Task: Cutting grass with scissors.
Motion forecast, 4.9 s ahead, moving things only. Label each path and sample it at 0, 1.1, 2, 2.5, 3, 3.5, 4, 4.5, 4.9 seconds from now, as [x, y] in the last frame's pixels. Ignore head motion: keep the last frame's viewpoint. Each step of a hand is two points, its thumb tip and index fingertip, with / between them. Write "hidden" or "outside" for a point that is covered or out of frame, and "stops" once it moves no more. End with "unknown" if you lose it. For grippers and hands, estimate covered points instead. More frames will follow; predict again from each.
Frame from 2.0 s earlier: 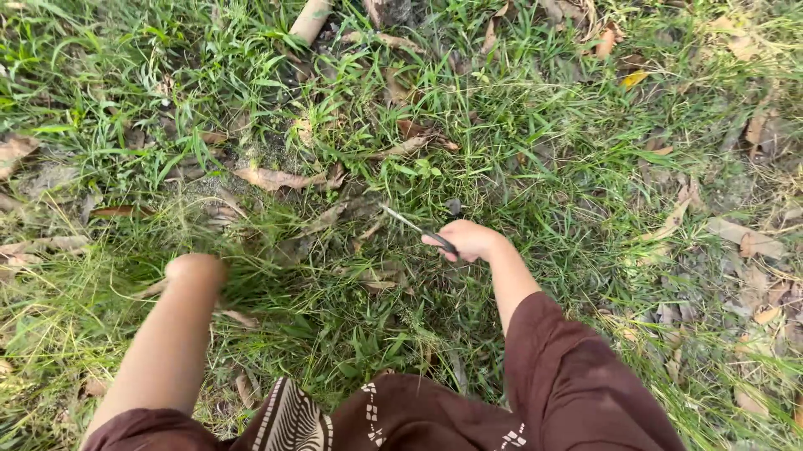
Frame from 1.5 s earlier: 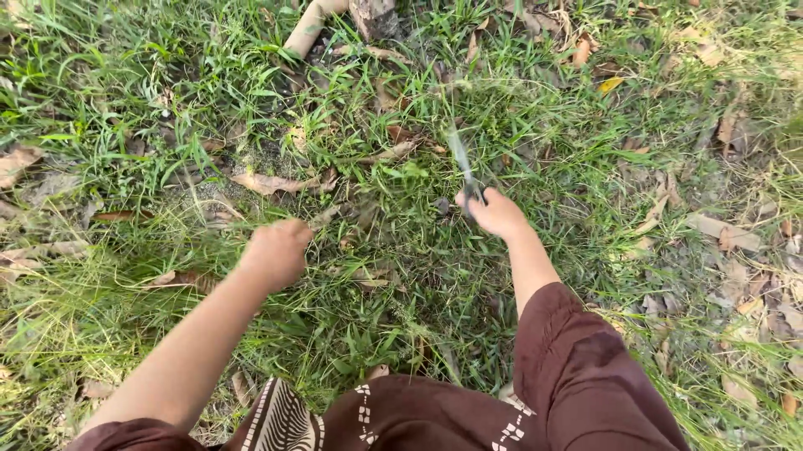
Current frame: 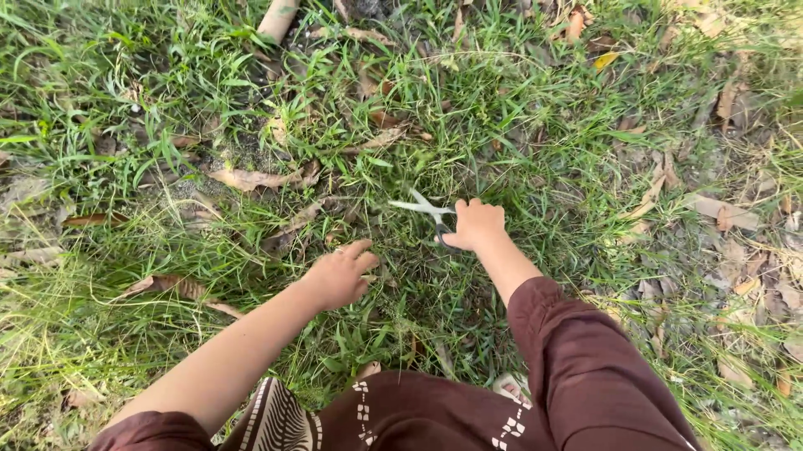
black-handled scissors: [430, 210] [388, 191] [506, 177] [466, 181] [463, 185] [466, 245] [464, 287] [409, 299] [405, 293]
curled reddish-brown dry leaf: [173, 287] [173, 287] [173, 287] [173, 287] [173, 287] [173, 287] [173, 287] [150, 303] outside
left hand: [362, 282]/[372, 256] [350, 287]/[358, 260] [357, 283]/[366, 257] [359, 285]/[366, 260] [351, 288]/[359, 262] [408, 360]/[421, 316] [301, 296]/[292, 296] [230, 351]/[255, 339] [173, 355]/[166, 332]
right hand: [436, 242]/[466, 214] [391, 216]/[415, 205] [493, 182]/[502, 207] [452, 199]/[488, 201] [452, 194]/[480, 209] [463, 267]/[505, 268] [468, 310]/[494, 310] [414, 323]/[441, 311] [403, 304]/[429, 312]

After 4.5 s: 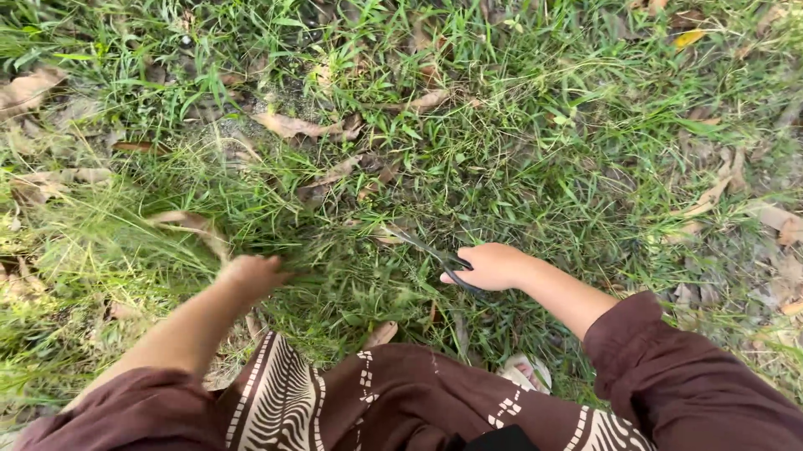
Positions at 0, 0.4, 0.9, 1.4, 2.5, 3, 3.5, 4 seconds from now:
black-handled scissors: [439, 257] [437, 250] [352, 224] [326, 274] [341, 267] [373, 213] [375, 214] [380, 209]
long grey-brown dry leaf: [334, 174] [334, 174] [334, 174] [334, 174] [334, 174] [334, 174] [168, 211] hidden
curled reddish-brown dry leaf: [191, 225] [18, 256] stops
bunch of grass clippings: hidden hidden [250, 195] [229, 203] [112, 224] [215, 193] [106, 216] hidden
left hand: [259, 286]/[282, 277] [207, 281]/[201, 259] [289, 255]/[300, 207] [263, 243]/[272, 238] [154, 276]/[152, 250] [287, 231]/[278, 190] [143, 250]/[137, 258] [217, 162]/[218, 154]
right hand: [443, 281]/[470, 273] [433, 261]/[458, 273] [354, 220]/[359, 260] [327, 269]/[343, 308] [340, 266]/[365, 294] [384, 210]/[385, 249] [383, 211]/[387, 249] [388, 205]/[387, 244]

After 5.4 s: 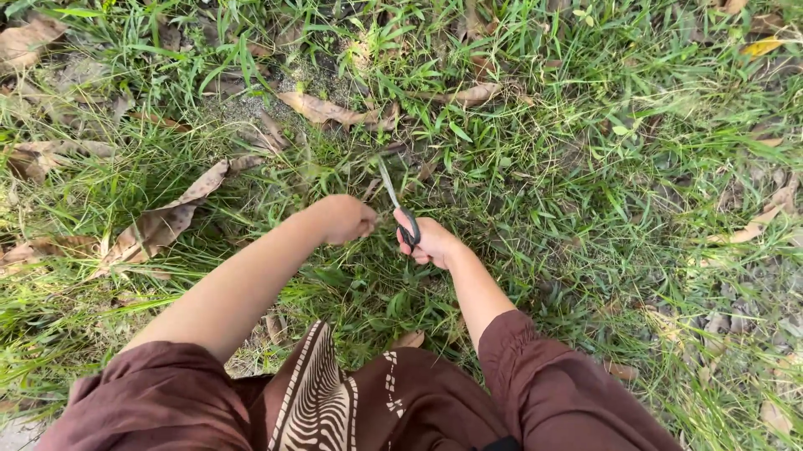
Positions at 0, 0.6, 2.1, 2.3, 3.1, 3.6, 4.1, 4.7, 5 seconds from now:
black-handled scissors: [398, 208] [410, 225] [345, 204] [335, 193] [364, 231] [339, 236] [389, 244] [429, 231] [421, 234]
long grey-brown dry leaf: [169, 219] [175, 163] [155, 188] stops
tuft of green grass: hidden hidden [317, 155] [311, 154] [288, 153] [295, 173] [115, 188] hidden hidden
left hand: [366, 227]/[364, 231] [170, 195]/[164, 185] [312, 177]/[315, 173] [314, 180]/[317, 177] [306, 187]/[305, 183] [308, 208]/[304, 200] [136, 212]/[110, 215] [354, 181]/[350, 164] [363, 183]/[361, 182]
right hand: [396, 211]/[401, 242] [417, 216]/[418, 257] [353, 196]/[346, 240] [343, 187]/[338, 231] [375, 222]/[373, 266] [340, 234]/[353, 263] [394, 251]/[413, 276] [430, 231]/[441, 265] [426, 231]/[433, 273]

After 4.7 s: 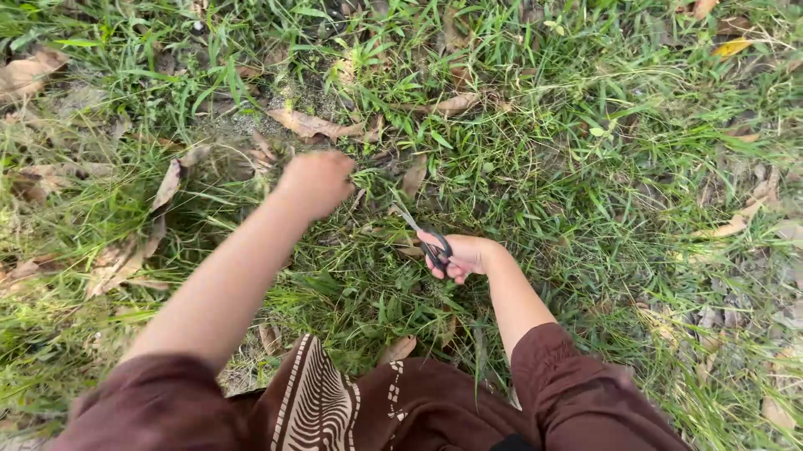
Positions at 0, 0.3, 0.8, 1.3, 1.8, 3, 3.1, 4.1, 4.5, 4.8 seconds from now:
black-handled scissors: [420, 233] [412, 236] [387, 215] [430, 228] [444, 205] [396, 278] [402, 285] [393, 282] [349, 314] [390, 313]
left hand: [345, 187]/[341, 172] [355, 191]/[354, 190] [360, 203]/[356, 205] [179, 232]/[173, 228] [329, 234]/[311, 226] [325, 265]/[328, 261] [324, 265]/[326, 261] [186, 251]/[188, 238] [263, 216]/[268, 202] [350, 265]/[325, 259]
right hand: [421, 233]/[433, 266] [417, 233]/[426, 273] [387, 215]/[396, 249] [429, 234]/[446, 257] [447, 208]/[453, 241] [399, 271]/[426, 307] [403, 277]/[430, 312] [389, 291]/[419, 313] [347, 326]/[384, 336] [391, 322]/[425, 328]

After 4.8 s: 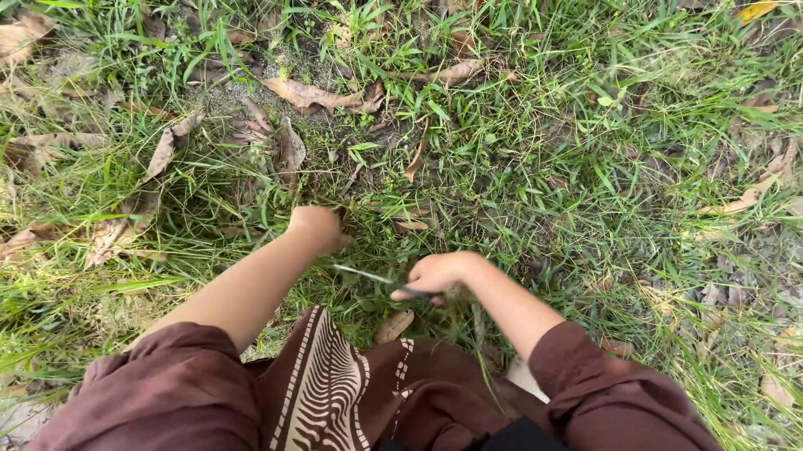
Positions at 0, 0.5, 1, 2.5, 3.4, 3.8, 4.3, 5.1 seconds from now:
black-handled scissors: [391, 284] [378, 253] [387, 263] [338, 256] [399, 200] [386, 266] [353, 282] [365, 274]
left hand: [351, 237]/[326, 232] [329, 239]/[325, 240] [315, 263]/[310, 259] [312, 272]/[311, 268] [179, 207]/[165, 183] [320, 276]/[320, 254] [321, 286]/[312, 284] [311, 288]/[302, 285]
right hand: [393, 294]/[427, 300] [379, 260]/[407, 290] [385, 266]/[414, 290] [334, 264]/[361, 286] [400, 207]/[419, 235] [389, 266]/[414, 295] [354, 283]/[374, 315] [372, 272]/[395, 305]

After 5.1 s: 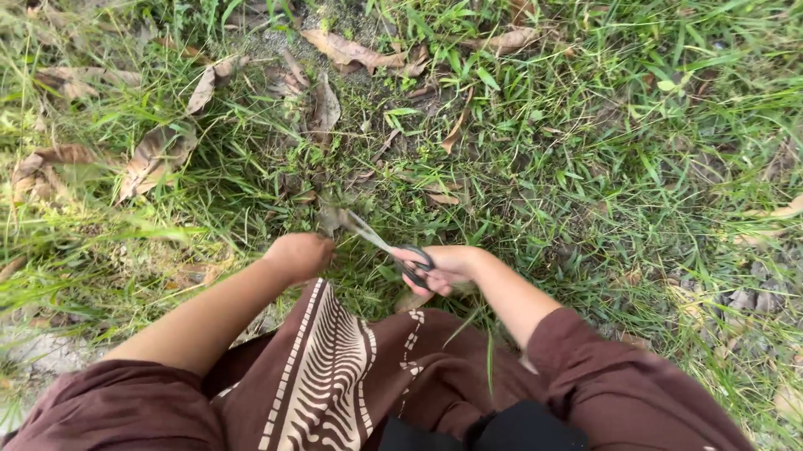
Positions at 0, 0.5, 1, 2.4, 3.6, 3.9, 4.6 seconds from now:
black-handled scissors: [390, 251] [377, 274] [373, 278] [591, 182] outside [735, 55] [577, 128]
left hand: [333, 258]/[324, 254] [338, 256]/[330, 254] [334, 264]/[330, 261] [219, 157]/[204, 122] [365, 84]/[364, 70] [527, 16]/outside [444, 119]/[423, 106]
right hand: [398, 249]/[418, 285] [382, 268]/[392, 310] [374, 277]/[390, 308] [589, 199]/[612, 237] [795, 287]/outside [720, 90]/[730, 131] [573, 135]/[591, 170]

